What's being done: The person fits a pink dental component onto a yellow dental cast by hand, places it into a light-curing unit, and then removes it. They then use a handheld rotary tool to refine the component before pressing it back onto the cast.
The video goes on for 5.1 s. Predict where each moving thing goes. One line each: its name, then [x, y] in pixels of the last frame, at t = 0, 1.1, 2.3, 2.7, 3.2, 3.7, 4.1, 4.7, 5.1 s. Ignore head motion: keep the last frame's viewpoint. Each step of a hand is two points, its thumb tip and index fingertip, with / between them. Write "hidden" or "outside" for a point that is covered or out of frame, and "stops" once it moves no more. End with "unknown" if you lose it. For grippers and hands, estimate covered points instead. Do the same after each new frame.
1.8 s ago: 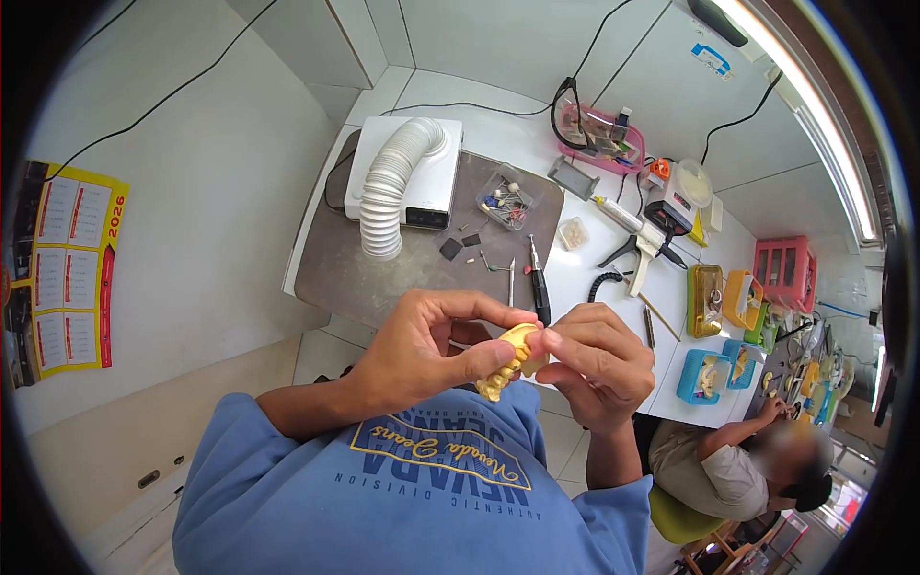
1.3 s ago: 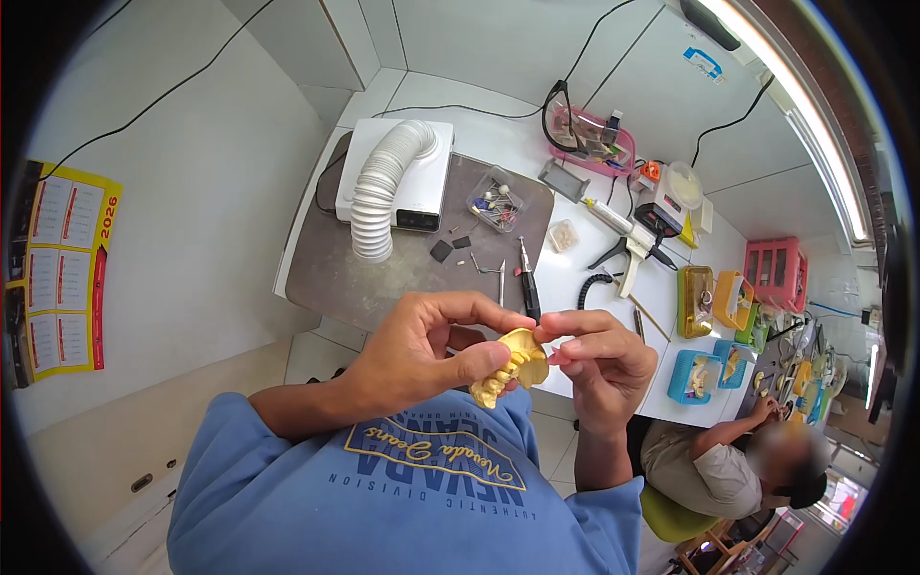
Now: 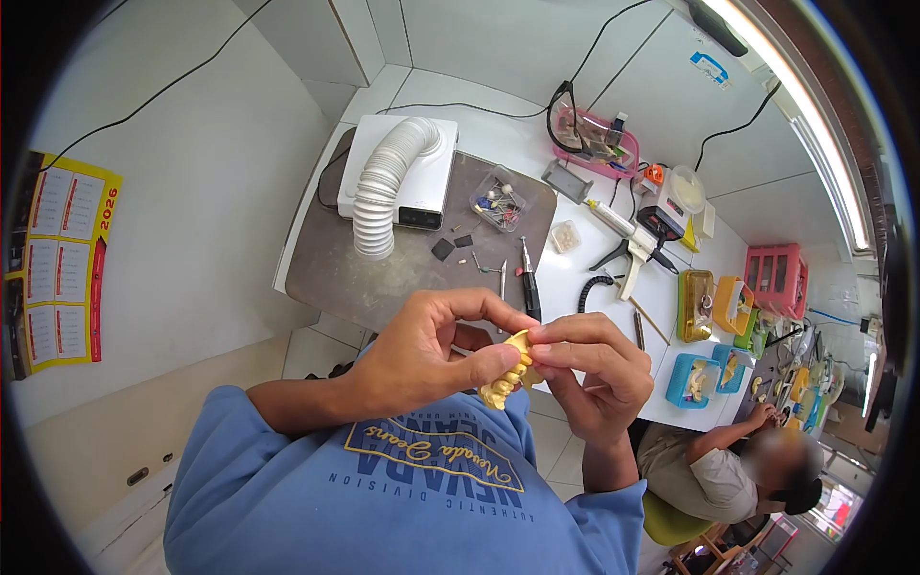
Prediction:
yellow dental cast: [510, 368] [514, 370] [512, 374] [509, 374] [529, 362] [520, 347] [508, 349] [507, 332] [514, 338]
small pink dental component: hidden hidden hidden hidden [532, 355] [521, 353] [519, 354] [514, 339] [519, 342]
left hand: [519, 353]/[529, 333] [516, 375]/[537, 324] [514, 346]/[527, 337] [513, 351]/[523, 330] [511, 361]/[531, 331] [519, 367]/[520, 343] [512, 359]/[513, 335] [513, 340]/[511, 321] [520, 349]/[515, 335]
right hand: [533, 365]/[537, 348] [525, 378]/[532, 362] [525, 364]/[535, 348] [526, 360]/[537, 345] [527, 379]/[556, 342] [520, 366]/[539, 359] [521, 357]/[542, 346] [517, 343]/[528, 334] [522, 352]/[532, 344]

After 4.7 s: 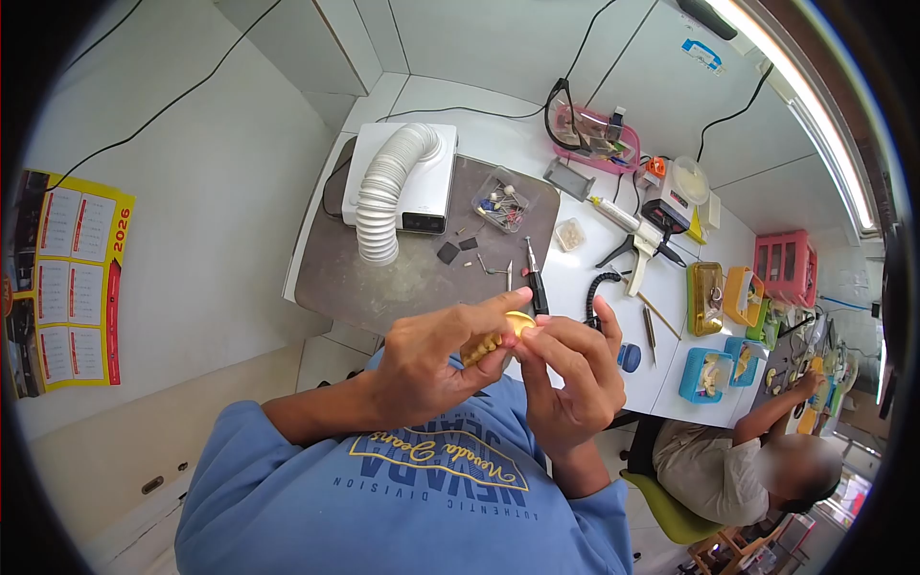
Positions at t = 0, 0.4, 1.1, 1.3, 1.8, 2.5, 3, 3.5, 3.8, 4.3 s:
yellow dental cast: [502, 333] [509, 339] [512, 339] [514, 336] [523, 330] [535, 323] [530, 337] [529, 339] [529, 341] [546, 344]
small pink dental component: [509, 341] [513, 343] [520, 347] [522, 340] [516, 324] hidden hidden hidden hidden [530, 325]
left hand: [508, 341]/[503, 323] [516, 350]/[509, 336] [520, 354]/[507, 340] [524, 351]/[512, 335] [512, 335]/[519, 315] [513, 314]/[521, 293] [516, 322]/[519, 310] [517, 320]/[518, 311] [519, 323]/[527, 312] [516, 321]/[540, 305]
right hand: [513, 344]/[522, 335] [518, 353]/[526, 345] [516, 353]/[527, 346] [521, 349]/[523, 347] [518, 349]/[550, 316] [530, 340]/[549, 294] [532, 350]/[550, 302] [533, 350]/[550, 308] [531, 352]/[548, 311] [548, 355]/[567, 312]

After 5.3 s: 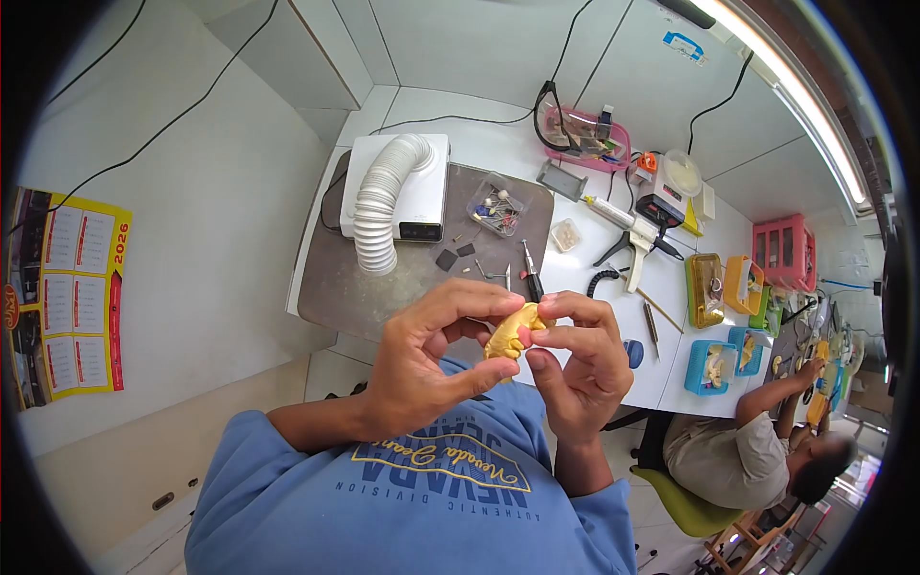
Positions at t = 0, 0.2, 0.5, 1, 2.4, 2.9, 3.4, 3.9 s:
yellow dental cast: [513, 332] [513, 333] [514, 318] [515, 308] [517, 313] [512, 329] [513, 326] [499, 328]
small pink dental component: [525, 336] [525, 337] [524, 332] [520, 331] [521, 343] [521, 342] [517, 333] [499, 335]
left hand: [511, 372]/[516, 300] [514, 375]/[517, 305] [515, 365]/[510, 306] [516, 359]/[512, 318] [511, 352]/[519, 333] [512, 364]/[516, 317] [508, 363]/[519, 316] [486, 355]/[498, 317]
right hand: [517, 357]/[536, 331] [516, 353]/[534, 333] [525, 353]/[548, 334] [524, 347]/[536, 335] [521, 356]/[526, 335] [534, 348]/[536, 336] [531, 348]/[548, 330] [530, 340]/[543, 322]

